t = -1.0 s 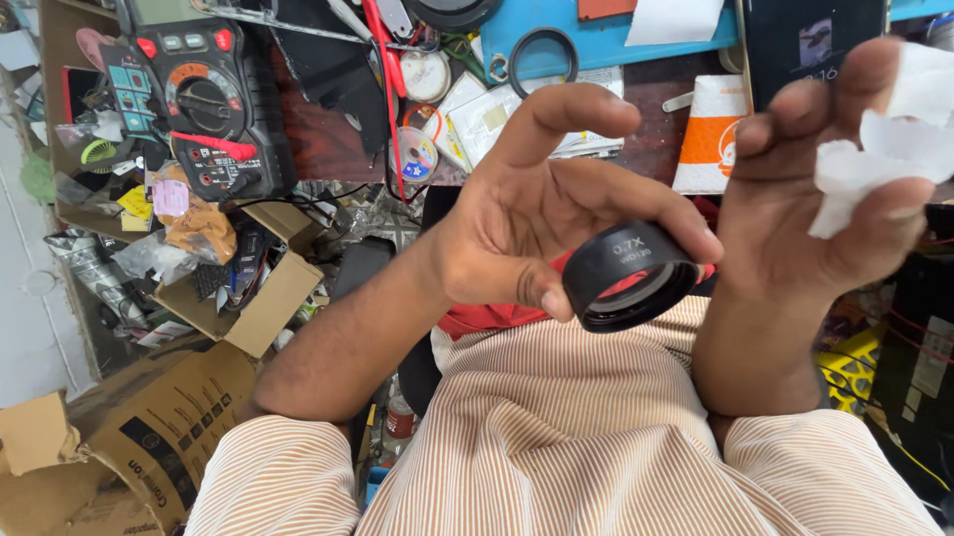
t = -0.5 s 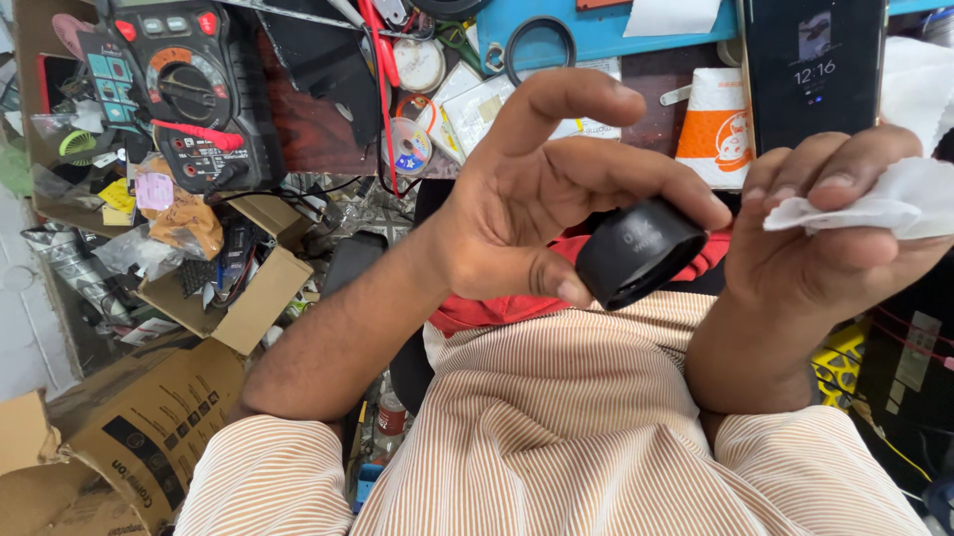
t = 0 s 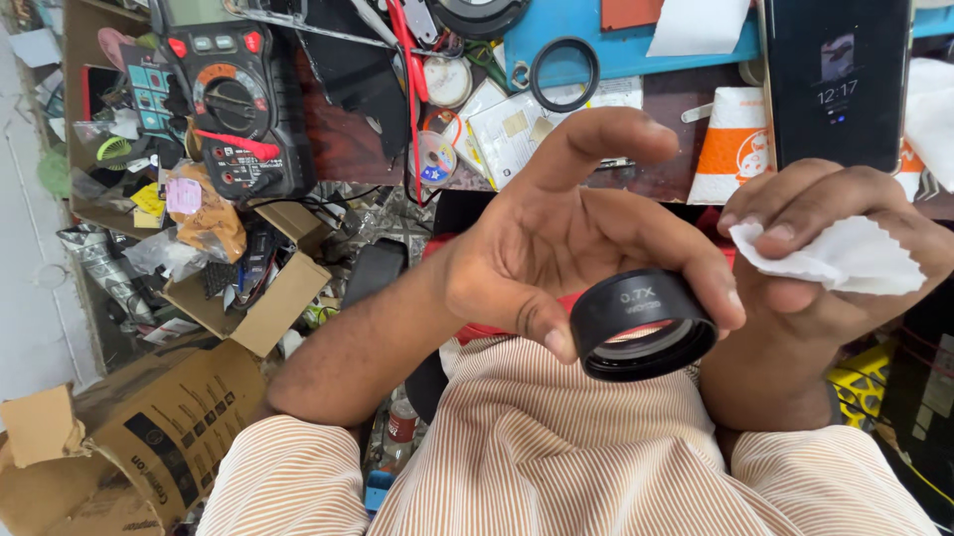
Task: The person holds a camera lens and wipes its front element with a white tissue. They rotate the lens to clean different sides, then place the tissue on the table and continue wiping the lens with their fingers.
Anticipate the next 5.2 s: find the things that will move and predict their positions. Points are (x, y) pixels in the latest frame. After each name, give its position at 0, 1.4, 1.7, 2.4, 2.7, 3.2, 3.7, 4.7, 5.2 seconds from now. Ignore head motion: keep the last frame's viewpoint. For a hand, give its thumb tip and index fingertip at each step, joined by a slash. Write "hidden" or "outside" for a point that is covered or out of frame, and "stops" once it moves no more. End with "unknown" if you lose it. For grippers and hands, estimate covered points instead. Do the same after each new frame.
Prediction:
black 0.7X lens barrel: (642, 325) (690, 278) (695, 217) (698, 167) (695, 164) (685, 161) (705, 167) stops
thin black-rimmed clear lens: (565, 74) (565, 74) (565, 74) (565, 74) (565, 74) (565, 74) (573, 80) (632, 175) (638, 173)
white tissue: (835, 256) outside outside outside outside outside outside (665, 189) (669, 172)
left hand: (557, 346)/(636, 150) (699, 311)/(695, 301) (701, 253)/(721, 180) (684, 201)/(711, 139) (683, 201)/(714, 136) (678, 205)/(710, 140) (587, 110)/(587, 20) (624, 247)/(650, 114) (649, 246)/(640, 116)
right hand: (781, 306)/(875, 213) (922, 237)/(918, 187) outside outside outside (952, 212)/(930, 184) (953, 209)/(941, 179) (637, 219)/(636, 197) (640, 238)/(649, 190)

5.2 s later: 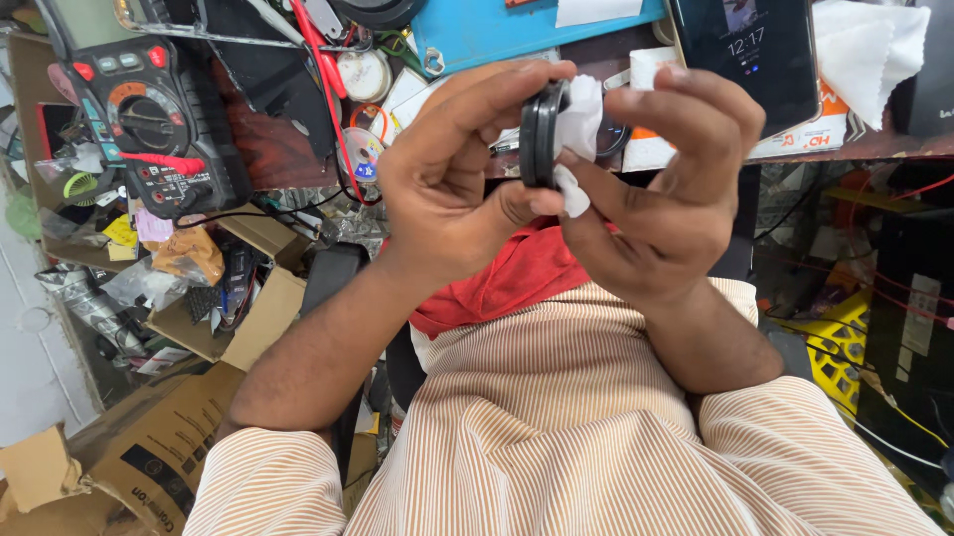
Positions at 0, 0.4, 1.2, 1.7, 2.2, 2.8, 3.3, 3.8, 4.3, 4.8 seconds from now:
thin black-rimmed clear lens: (543, 137) (537, 135) (533, 137) (534, 131) (543, 152) (561, 123) (539, 127) (569, 136) hidden hidden
white tissue: (577, 134) (576, 116) (587, 121) (571, 137) (756, 155) (720, 106) (581, 96) (571, 139) (579, 122) (588, 95)
left hand: (557, 207)/(530, 79) (548, 196)/(528, 68) (517, 182)/(541, 71) (536, 187)/(537, 67) (469, 183)/(556, 86) (538, 181)/(528, 62) (548, 172)/(505, 58) (538, 154)/(543, 112) (537, 156)/(519, 98) (548, 159)/(551, 128)
right hand: (562, 203)/(558, 153) (540, 188)/(554, 132) (548, 177)/(577, 103) (542, 180)/(555, 144) (749, 189)/(724, 156) (678, 104)/(702, 91) (545, 232)/(567, 111) (535, 211)/(570, 117) (558, 206)/(563, 131) (588, 195)/(558, 113)

